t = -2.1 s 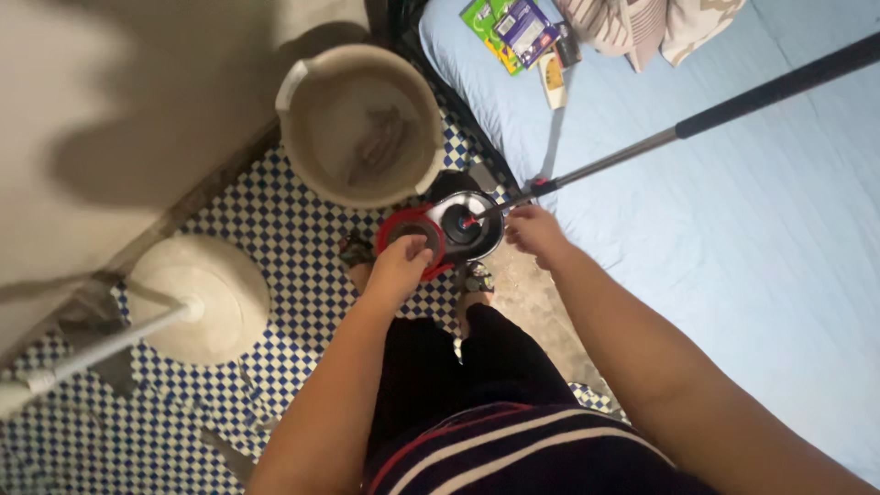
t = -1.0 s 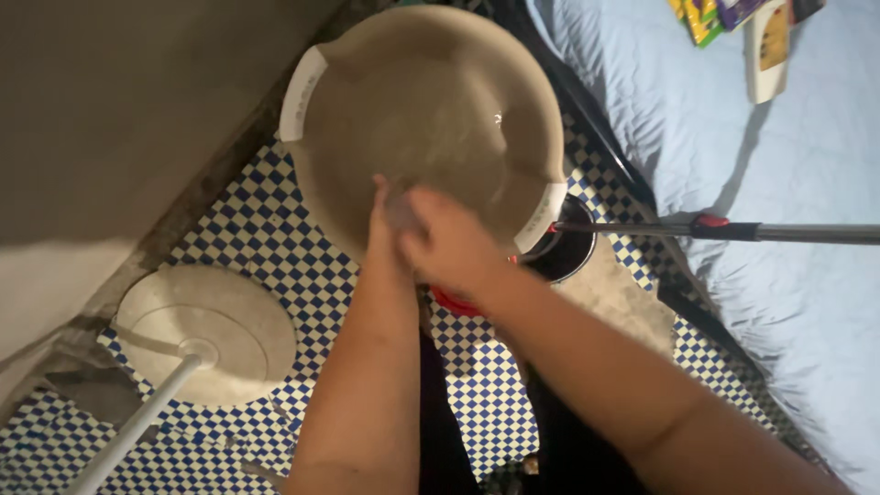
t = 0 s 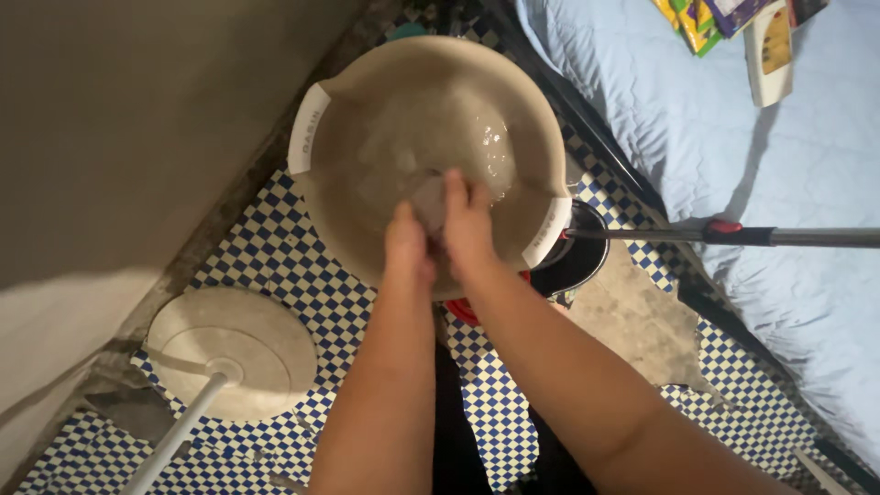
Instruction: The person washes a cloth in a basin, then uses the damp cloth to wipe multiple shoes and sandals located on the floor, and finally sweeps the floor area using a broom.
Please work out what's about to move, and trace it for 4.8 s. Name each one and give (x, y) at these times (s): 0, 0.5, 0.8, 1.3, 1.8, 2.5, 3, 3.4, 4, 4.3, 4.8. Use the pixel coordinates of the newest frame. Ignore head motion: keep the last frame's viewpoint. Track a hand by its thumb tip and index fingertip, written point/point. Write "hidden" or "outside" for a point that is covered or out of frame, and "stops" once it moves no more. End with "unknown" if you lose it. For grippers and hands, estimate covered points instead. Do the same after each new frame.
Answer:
gray-purple cloth: (430, 206) (436, 225) (440, 215) (437, 212) (425, 213) outside outside outside outside outside outside
left hand: (399, 199)/(414, 195) (449, 189)/(464, 175) (445, 165)/(449, 164) (412, 152)/(423, 177) (382, 166)/(400, 168) (724, 337)/(717, 314) outside outside outside outside outside
right hand: (450, 171)/(444, 173) (414, 235)/(410, 238) (410, 237)/(416, 221) (412, 227)/(424, 207) (433, 231)/(433, 196) (794, 467)/(816, 437) outside outside outside outside outside

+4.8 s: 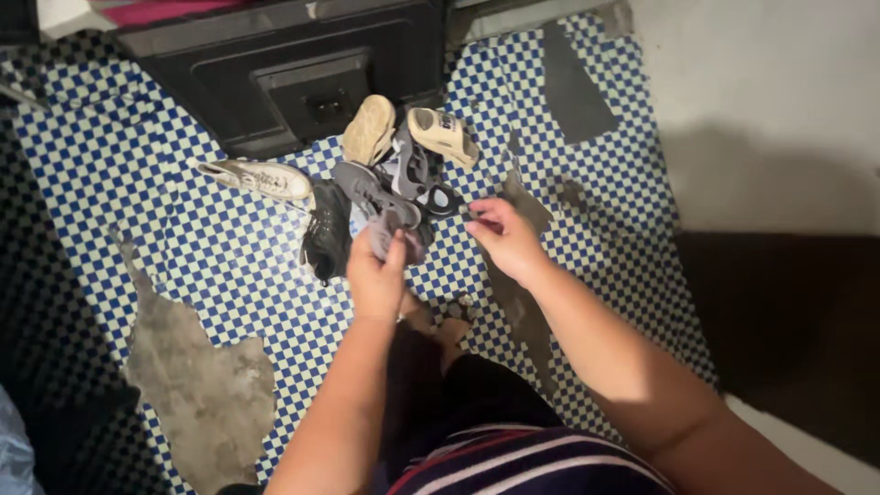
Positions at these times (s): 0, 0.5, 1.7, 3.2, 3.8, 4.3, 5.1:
gray-purple cloth: (393, 241) (389, 190) (448, 165) (441, 77) (470, 84) outside (472, 74)
beige slide sandal with 404 print: (441, 136) (441, 136) (455, 116) (470, 36) (537, 70) (476, 58) (477, 34)
left hand: (400, 235)/(383, 224) (392, 186)/(384, 181) (452, 164)/(446, 159) (476, 120)/(473, 99) (494, 130)/(483, 119) (517, 84)/(510, 66) (499, 112)/(492, 102)
right hand: (469, 227)/(472, 209) (459, 195)/(464, 181) (470, 142)/(467, 133) (450, 107)/(429, 77) (459, 75)/(450, 74) outside (486, 44)/(481, 41)

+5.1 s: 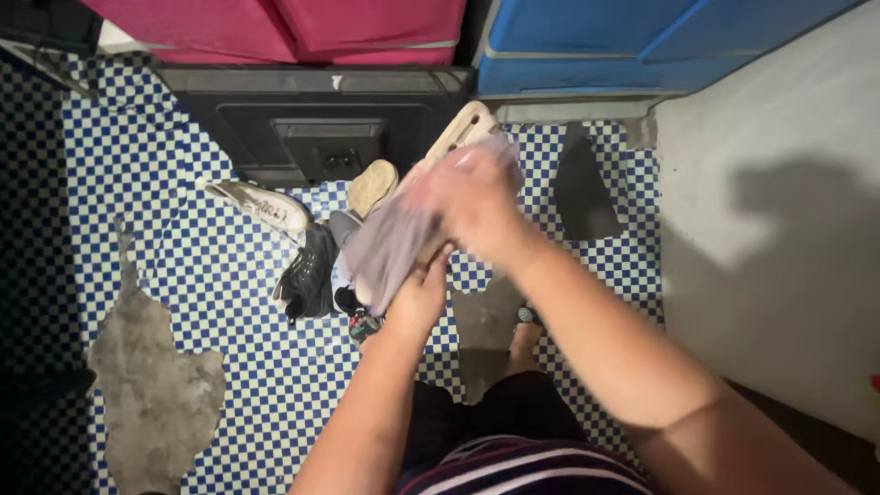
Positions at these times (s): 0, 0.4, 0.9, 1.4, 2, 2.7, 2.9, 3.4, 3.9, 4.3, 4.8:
gray-purple cloth: (413, 227) (415, 214) (558, 140) (689, 116) (601, 229) (559, 247) (549, 181) (530, 221) (535, 288) (542, 213) (477, 212)
beige slide sandal with 404 print: (433, 186) (433, 216) (524, 220) (618, 206) (558, 164) (505, 197) (512, 232) (484, 199) (489, 213) (494, 231) (478, 219)
left hand: (448, 250)/(446, 236) (454, 263)/(457, 245) (548, 253)/(553, 234) (627, 255)/(628, 235) (475, 220)/(541, 187) (403, 262)/(496, 218) (397, 274)/(510, 254) (378, 274)/(459, 230) (387, 272)/(473, 234) (394, 266)/(495, 240) (424, 275)/(487, 240)
right hand: (433, 203)/(426, 202) (443, 237)/(425, 226) (552, 203)/(547, 184) (719, 110)/(685, 104) (572, 302)/(572, 265) (515, 325)/(528, 276) (540, 181)/(549, 151) (520, 227)/(537, 177) (519, 307)/(528, 255) (544, 254)/(530, 211) (489, 268)/(473, 230)

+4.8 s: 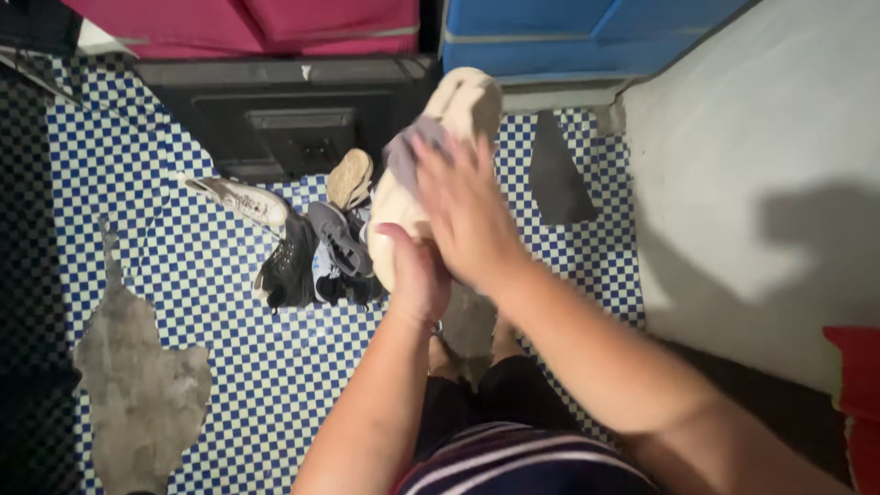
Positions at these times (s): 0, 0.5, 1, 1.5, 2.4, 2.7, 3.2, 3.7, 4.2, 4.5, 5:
gray-purple cloth: (417, 151) (501, 181) (531, 178) (527, 187) (520, 205) (514, 242) (515, 323) (590, 257) (616, 254) (627, 252) (579, 266)
beige slide sandal with 404 print: (429, 172) (444, 227) (454, 231) (467, 157) (474, 187) (471, 193) (520, 181) (532, 209) (617, 232) (609, 218) (595, 239)
left hand: (378, 225)/(442, 196) (447, 262)/(467, 243) (450, 261)/(462, 225) (418, 217)/(444, 182) (411, 221)/(460, 186) (413, 224)/(457, 189) (445, 211)/(493, 182) (522, 193)/(542, 199) (656, 233)/(640, 226) (651, 204)/(649, 186) (586, 224)/(588, 208)
right hand: (431, 204)/(415, 170) (468, 110)/(461, 113) (516, 133)/(507, 126) (536, 163)/(504, 147) (527, 178)/(504, 170) (510, 263)/(498, 227) (537, 216)/(501, 198) (587, 243)/(597, 250) (633, 272)/(623, 245) (608, 254)/(618, 236) (591, 247)/(575, 250)

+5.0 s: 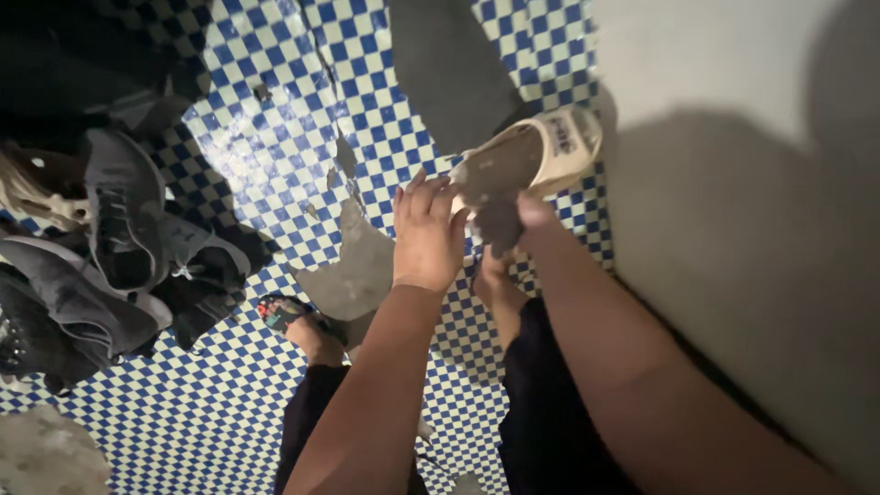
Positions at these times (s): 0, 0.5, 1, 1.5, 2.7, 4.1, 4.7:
gray-purple cloth: (498, 223) (487, 160) (310, 212) (264, 243) (41, 460) outside outside
beige slide sandal with 404 print: (529, 158) (518, 109) (518, 123) stops
beige slide sandal with 404 print: (41, 186) (41, 186) (41, 186) (33, 160) outside outside outside
left hand: (462, 217)/(461, 186) (401, 201)/(397, 183) (159, 181)/(105, 161) (69, 167)/(2, 160) outside outside outside
right hand: (515, 187)/(492, 194) (512, 118)/(486, 144) (328, 179)/(316, 192) (254, 209)/(258, 215) outside outside outside

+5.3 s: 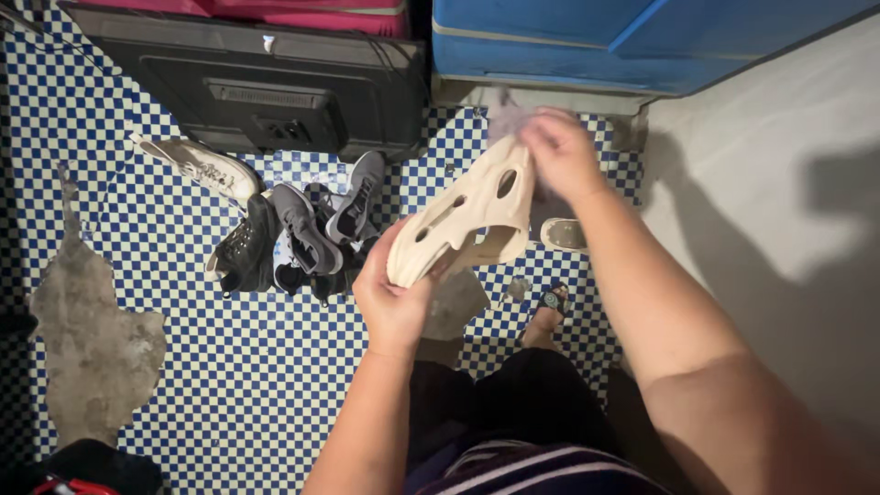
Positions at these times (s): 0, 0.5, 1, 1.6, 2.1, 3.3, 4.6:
gray-purple cloth: (516, 131) (554, 123) (552, 152) (433, 286) (461, 236) (506, 198) (511, 191)
beige slide sandal with 404 print: (463, 213) (473, 211) (472, 229) (453, 184) (469, 175) (484, 183) (459, 213)
left hand: (438, 259)/(407, 219) (414, 258)/(403, 238) (419, 280)/(432, 270) (432, 238)/(455, 228) (452, 243)/(480, 235) (472, 244)/(484, 240) (470, 234)/(475, 221)
right hand: (525, 132)/(525, 123) (564, 115)/(560, 104) (566, 162)/(570, 139) (461, 274)/(447, 249) (448, 273)/(463, 210) (471, 244)/(520, 199) (534, 190)/(531, 176)

